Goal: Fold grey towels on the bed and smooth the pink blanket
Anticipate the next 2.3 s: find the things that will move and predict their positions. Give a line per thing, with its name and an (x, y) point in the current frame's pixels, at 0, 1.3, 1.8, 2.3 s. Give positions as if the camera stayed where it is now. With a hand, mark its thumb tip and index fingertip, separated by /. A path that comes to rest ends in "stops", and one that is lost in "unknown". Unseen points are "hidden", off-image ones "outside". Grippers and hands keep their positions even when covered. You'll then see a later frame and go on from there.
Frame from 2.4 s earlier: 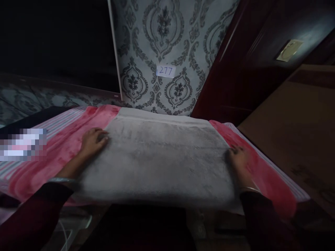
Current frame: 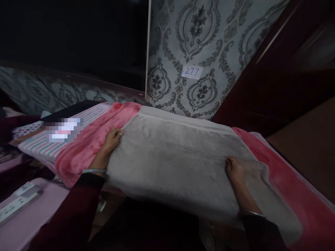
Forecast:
grey towel: (178, 162) (175, 160) (175, 164) (178, 169)
left hand: (123, 133)/(124, 133) (123, 135)/(124, 133) (116, 130)/(115, 130) (108, 137)/(108, 135)
right hand: (227, 160)/(224, 159) (254, 168)/(246, 164) (276, 175)/(270, 175) (284, 196)/(277, 194)

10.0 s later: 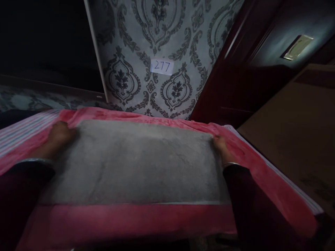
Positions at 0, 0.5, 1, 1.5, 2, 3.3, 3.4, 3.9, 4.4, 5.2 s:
grey towel: (144, 162) (143, 165) (137, 174) (141, 180) (136, 180) (151, 174) (134, 203) (132, 183) stops
left hand: (77, 128)/(67, 129) (104, 134)/(101, 132) (188, 196)/(192, 189) (189, 193)/(188, 195) (192, 198)/(189, 202) (66, 156)/(67, 147) (76, 154)/(74, 144) (98, 143)/(98, 134) (114, 142)/(114, 135) (136, 152)/(138, 143)
right hand: (211, 137)/(212, 137) (222, 156)/(219, 155) (240, 176)/(239, 181) (243, 179)/(244, 185) (245, 182)/(243, 180) unknown

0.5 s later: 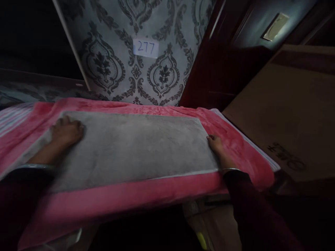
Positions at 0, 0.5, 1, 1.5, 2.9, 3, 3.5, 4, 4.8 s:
grey towel: (133, 146) (128, 155) (132, 158) (127, 159) (143, 156) (127, 175) (123, 159) stops
left hand: (91, 125)/(87, 124) (178, 171)/(181, 165) (179, 169)/(178, 171) (181, 173)/(179, 176) (52, 151)/(51, 142) (63, 147)/(59, 138) (85, 135)/(84, 127) (103, 133)/(102, 126) (128, 140)/(129, 132)
right hand: (207, 137)/(205, 136) (221, 150)/(220, 155) (223, 153)/(224, 158) (224, 155)/(223, 154) unknown

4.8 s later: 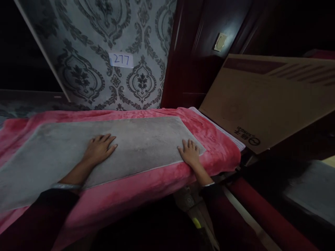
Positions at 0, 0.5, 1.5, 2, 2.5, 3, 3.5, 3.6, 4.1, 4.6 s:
left hand: (115, 145)/(115, 137) (115, 145)/(114, 138) (113, 145)/(113, 140) (114, 146)/(115, 141) (113, 147)/(114, 137) (112, 148)/(113, 138) (113, 149)/(114, 139) (113, 148)/(114, 139) (114, 151)/(115, 141) (56, 136)/(47, 134)
right hand: (178, 147)/(182, 140) (183, 160)/(177, 153) (192, 157)/(186, 156) (179, 145)/(174, 139) (176, 140)/(177, 133) (146, 130)/(145, 125) (176, 124)/(177, 121) (174, 123)/(175, 121) (140, 135)/(139, 129) (140, 135)/(139, 130)

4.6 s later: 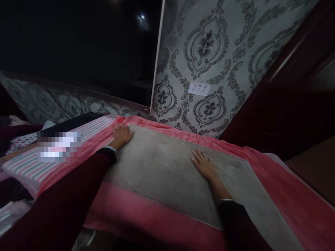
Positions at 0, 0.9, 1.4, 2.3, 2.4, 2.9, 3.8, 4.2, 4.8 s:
left hand: (136, 132)/(131, 128) (157, 142)/(157, 134) (157, 141)/(156, 134) (172, 198)/(181, 185) (181, 196)/(190, 184) (186, 228)/(198, 215) (132, 168)/(134, 158) (126, 154)/(121, 144) (117, 162)/(111, 152)
right hand: (192, 159)/(192, 151) (192, 150)/(194, 144) unknown

